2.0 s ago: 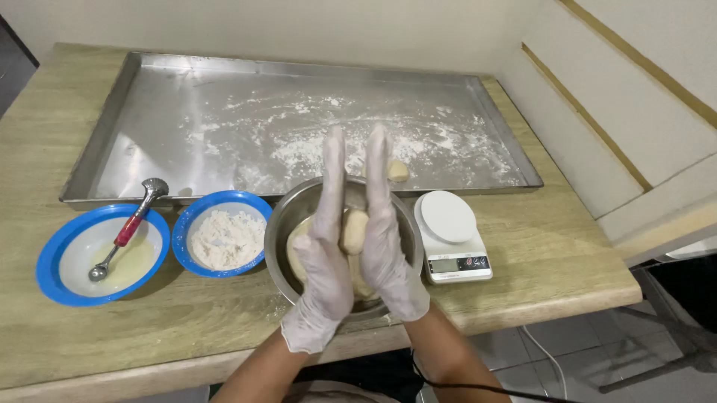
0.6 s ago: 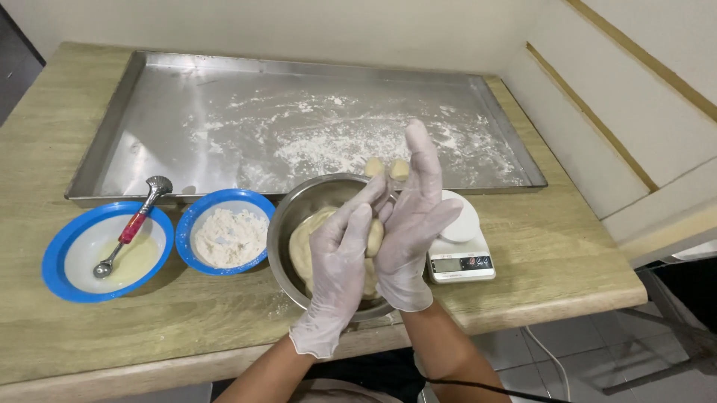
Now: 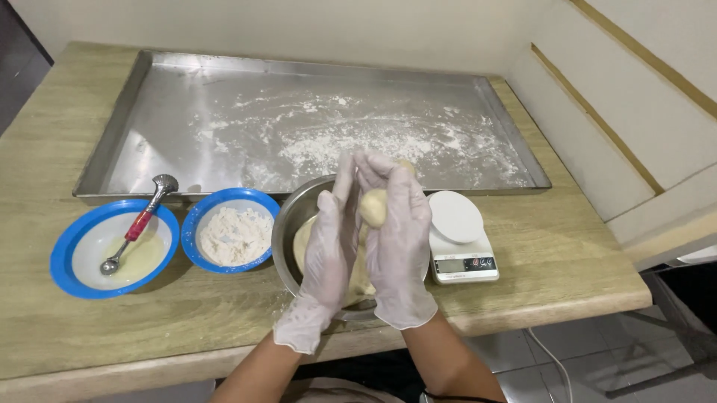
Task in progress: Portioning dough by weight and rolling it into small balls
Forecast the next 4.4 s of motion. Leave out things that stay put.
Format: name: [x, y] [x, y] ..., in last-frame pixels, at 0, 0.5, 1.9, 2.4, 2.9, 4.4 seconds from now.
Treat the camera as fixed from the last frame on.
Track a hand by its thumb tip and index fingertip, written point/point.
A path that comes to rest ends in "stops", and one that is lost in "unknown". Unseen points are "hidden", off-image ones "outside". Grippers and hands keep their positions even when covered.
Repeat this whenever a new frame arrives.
small pale dough ball: [374, 208] [358, 206] [373, 233] [372, 244] [371, 243] [349, 243]
left hand: [331, 188]/[353, 167] [338, 181]/[358, 156] [341, 203]/[353, 145] [345, 252]/[365, 164] [347, 252]/[369, 167] [362, 214]/[336, 137]
right hand: [395, 170]/[365, 159] [376, 193]/[371, 150] [450, 210]/[409, 132] [415, 216]/[354, 178] [413, 166]/[393, 114] [391, 249]/[361, 161]

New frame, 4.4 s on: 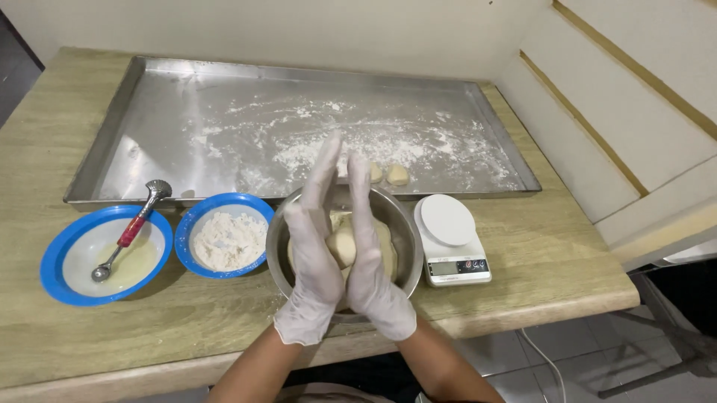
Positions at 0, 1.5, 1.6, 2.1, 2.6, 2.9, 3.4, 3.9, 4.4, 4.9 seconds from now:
small pale dough ball: [342, 247] [350, 255] [359, 259] [357, 250] [358, 232] [366, 242] [344, 238] [339, 208] [352, 149] [344, 165]
left hand: [354, 219]/[328, 144] [291, 244]/[332, 145] [318, 236]/[357, 153] [328, 211]/[360, 159] [330, 200]/[363, 181] [344, 214]/[365, 178] [296, 185]/[355, 224] [289, 177]/[343, 165] [356, 220]/[350, 218] [371, 238]/[364, 230]
right hand: [383, 253]/[353, 167] [440, 203]/[379, 127] [452, 216]/[392, 121] [440, 222]/[403, 131] [449, 199]/[391, 131] [439, 214]/[403, 131] [424, 208]/[377, 145] [344, 206]/[336, 178] [332, 165]/[339, 140] [339, 178]/[334, 165]

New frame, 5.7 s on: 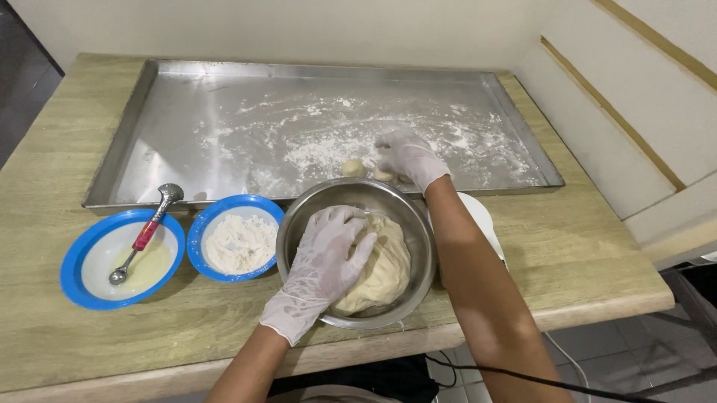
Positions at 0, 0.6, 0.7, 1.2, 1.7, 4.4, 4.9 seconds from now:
small pale dough ball: [383, 172] [384, 170] [384, 169] [385, 159] hidden [361, 272] [363, 290]
left hand: [375, 238]/[366, 231] [375, 237]/[366, 232] [376, 237]/[366, 232] [372, 235]/[365, 230] [303, 178]/[345, 157] [320, 250]/[333, 152] [333, 275]/[351, 162]
right hand: [375, 164]/[371, 152] [383, 175]/[380, 161] [382, 176]/[379, 156] [383, 173]/[382, 158] [344, 228]/[339, 181] [377, 192]/[376, 150] [429, 264]/[399, 174]

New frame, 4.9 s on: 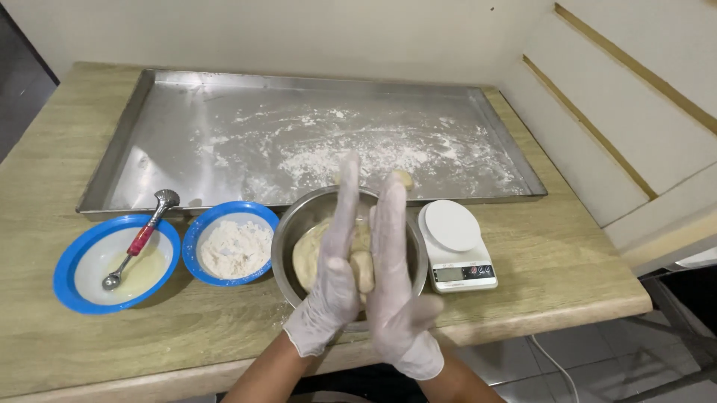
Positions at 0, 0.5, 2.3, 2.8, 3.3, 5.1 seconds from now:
left hand: [330, 271]/[346, 168] [349, 284]/[359, 182] [345, 250]/[367, 182] [335, 240]/[361, 182] [339, 254]/[360, 188] [333, 250]/[350, 178]
right hand: [419, 260]/[390, 179] [388, 254]/[399, 175] [436, 221]/[388, 162] [408, 231]/[399, 154] [393, 188]/[391, 140] [376, 209]/[375, 157]

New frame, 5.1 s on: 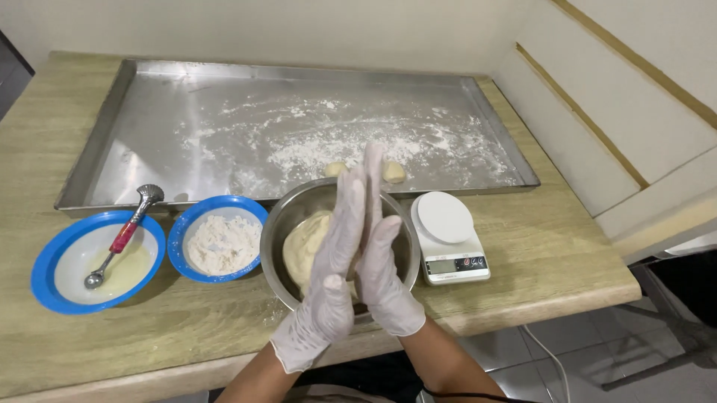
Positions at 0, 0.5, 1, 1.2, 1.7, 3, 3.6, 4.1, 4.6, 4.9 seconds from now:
small pale dough ball: hidden [339, 254] [343, 263] [354, 269] [345, 271] [336, 269] [331, 264] [342, 264] [367, 234] [359, 235]
left hand: [323, 246]/[341, 170] [298, 267]/[320, 163] [320, 263]/[328, 169] [330, 249]/[347, 177] [313, 240]/[342, 170] [306, 247]/[327, 163] [268, 243]/[323, 157] [304, 244]/[347, 165] [376, 270]/[377, 197] [368, 259]/[378, 205]
right hand: [368, 203]/[367, 148] [390, 189]/[344, 143] [433, 197]/[372, 139] [436, 233]/[394, 155] [413, 203]/[350, 164] [362, 199]/[317, 156] [429, 190]/[351, 141] [394, 199]/[333, 161] [410, 175]/[341, 164] [410, 171]/[338, 163]

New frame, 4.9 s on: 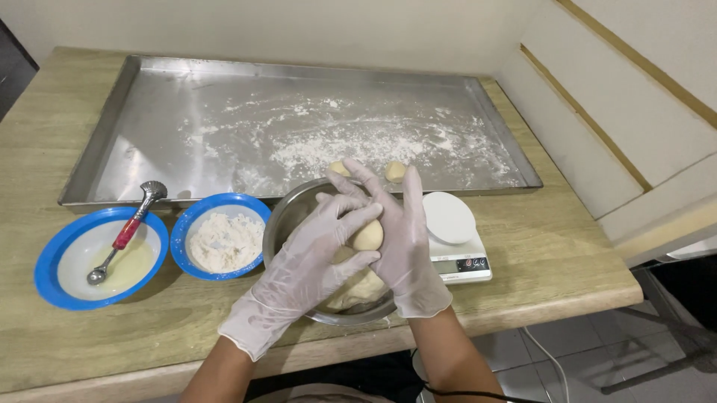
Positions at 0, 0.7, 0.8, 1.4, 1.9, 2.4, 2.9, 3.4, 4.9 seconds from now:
small pale dough ball: [366, 234] [371, 147] [372, 152] [366, 170] stops
small pale dough ball: [394, 171] [394, 171] [394, 171] [394, 171] [394, 171] [405, 164] [393, 156] hidden hidden
left hand: [376, 258]/[386, 204] [350, 233]/[346, 187] [353, 241]/[350, 205] [354, 241]/[352, 210] [352, 236]/[350, 208] [349, 233]/[347, 207] [332, 202]/[341, 182] [304, 173]/[319, 158] [295, 173]/[321, 159]
right hand: [419, 171]/[347, 162] [366, 143]/[364, 135] [362, 149]/[367, 141] [363, 173]/[361, 167] [388, 168]/[387, 156] [392, 183]/[390, 170] [402, 146]/[401, 136] [352, 186]/[347, 171] [354, 180]/[344, 139]

